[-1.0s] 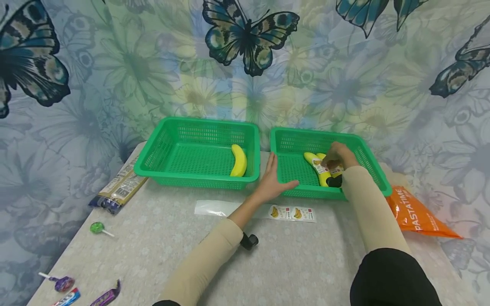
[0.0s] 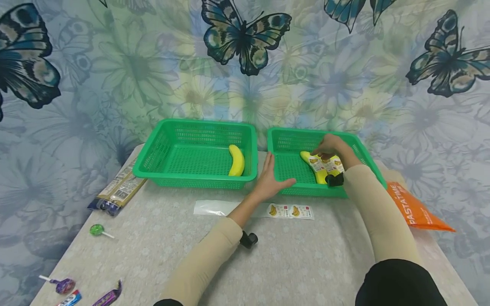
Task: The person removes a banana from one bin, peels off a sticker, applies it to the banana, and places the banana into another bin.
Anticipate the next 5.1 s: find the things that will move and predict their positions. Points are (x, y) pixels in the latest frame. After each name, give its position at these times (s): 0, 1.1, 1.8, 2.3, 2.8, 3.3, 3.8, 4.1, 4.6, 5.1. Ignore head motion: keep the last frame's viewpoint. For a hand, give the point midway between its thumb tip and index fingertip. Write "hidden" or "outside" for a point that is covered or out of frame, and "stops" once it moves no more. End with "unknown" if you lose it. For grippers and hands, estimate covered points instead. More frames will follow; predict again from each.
left hand: (276, 165) (269, 172) (175, 152) (143, 153) (145, 156) unknown
right hand: (307, 154) (299, 160) (291, 165) (287, 169) (284, 169) (273, 166) (253, 158) (238, 151) (228, 147) (227, 148)

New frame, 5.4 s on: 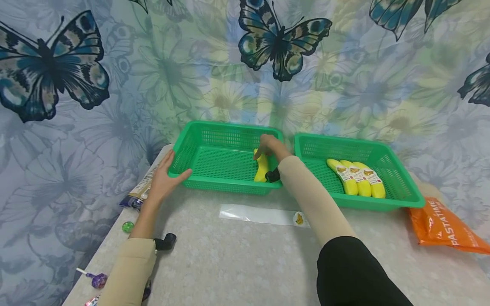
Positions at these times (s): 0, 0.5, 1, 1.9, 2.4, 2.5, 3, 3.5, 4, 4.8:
yellow banana: (263, 166) (261, 166) (261, 166) (269, 154) (289, 158) (293, 163) (308, 197) (303, 251) (302, 261) (302, 261)
right hand: (252, 152) (251, 156) (251, 157) (260, 143) (279, 144) (282, 148) (298, 178) (294, 229) (292, 242) (293, 241)

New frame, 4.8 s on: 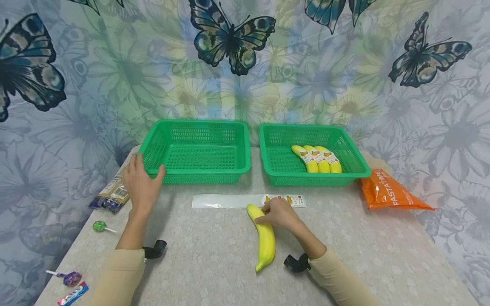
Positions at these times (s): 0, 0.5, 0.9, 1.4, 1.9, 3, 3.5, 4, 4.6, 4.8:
white sticker with banana picture: (270, 199) (270, 199) (270, 199) (270, 199) (270, 199) (270, 199) (268, 201) (267, 202) (279, 200) (282, 197)
left hand: (148, 158) (224, 190) (238, 204) (236, 210) stops
right hand: (256, 220) (256, 221) (255, 221) (255, 221) (254, 221) (258, 200) (259, 200) (260, 197) (271, 193) (275, 190)

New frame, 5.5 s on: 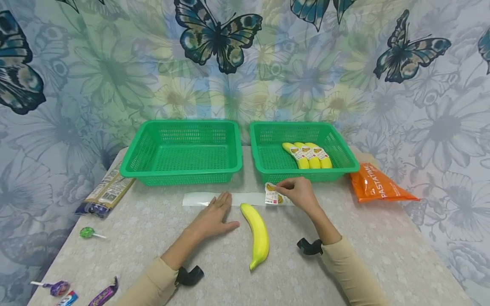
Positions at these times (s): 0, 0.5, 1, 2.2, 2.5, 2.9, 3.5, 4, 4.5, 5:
white sticker with banana picture: (272, 194) (270, 193) (265, 199) (256, 223) stops
left hand: (229, 209) (245, 216) (247, 220) (247, 221) (247, 219) stops
right hand: (269, 188) (267, 188) (263, 193) (253, 215) (253, 216) (252, 216) (254, 216) (256, 219) (253, 217) (253, 217)

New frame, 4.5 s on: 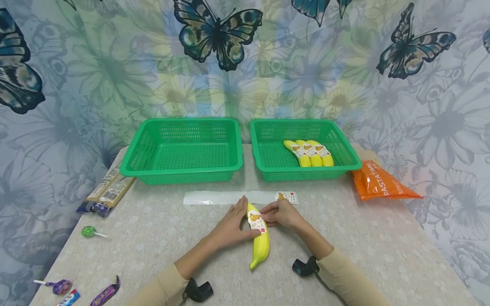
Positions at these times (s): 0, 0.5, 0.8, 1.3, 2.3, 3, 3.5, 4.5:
left hand: (248, 214) (246, 213) (246, 212) (243, 209) (244, 221) (244, 221) (244, 221) (261, 166)

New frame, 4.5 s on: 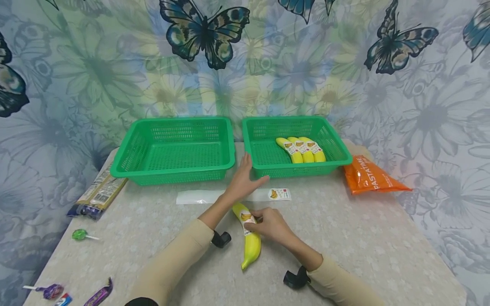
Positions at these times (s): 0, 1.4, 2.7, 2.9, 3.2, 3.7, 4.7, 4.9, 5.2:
yellow banana: (251, 235) (253, 236) (296, 165) (293, 151) (288, 141) (281, 142) (281, 149) stops
white sticker with banana picture: (248, 222) (248, 222) (291, 154) (289, 143) (284, 135) (279, 136) (279, 144) stops
left hand: (252, 164) (253, 150) stops
right hand: (240, 218) (241, 221) (284, 157) (283, 143) (278, 136) (274, 137) (273, 144) stops

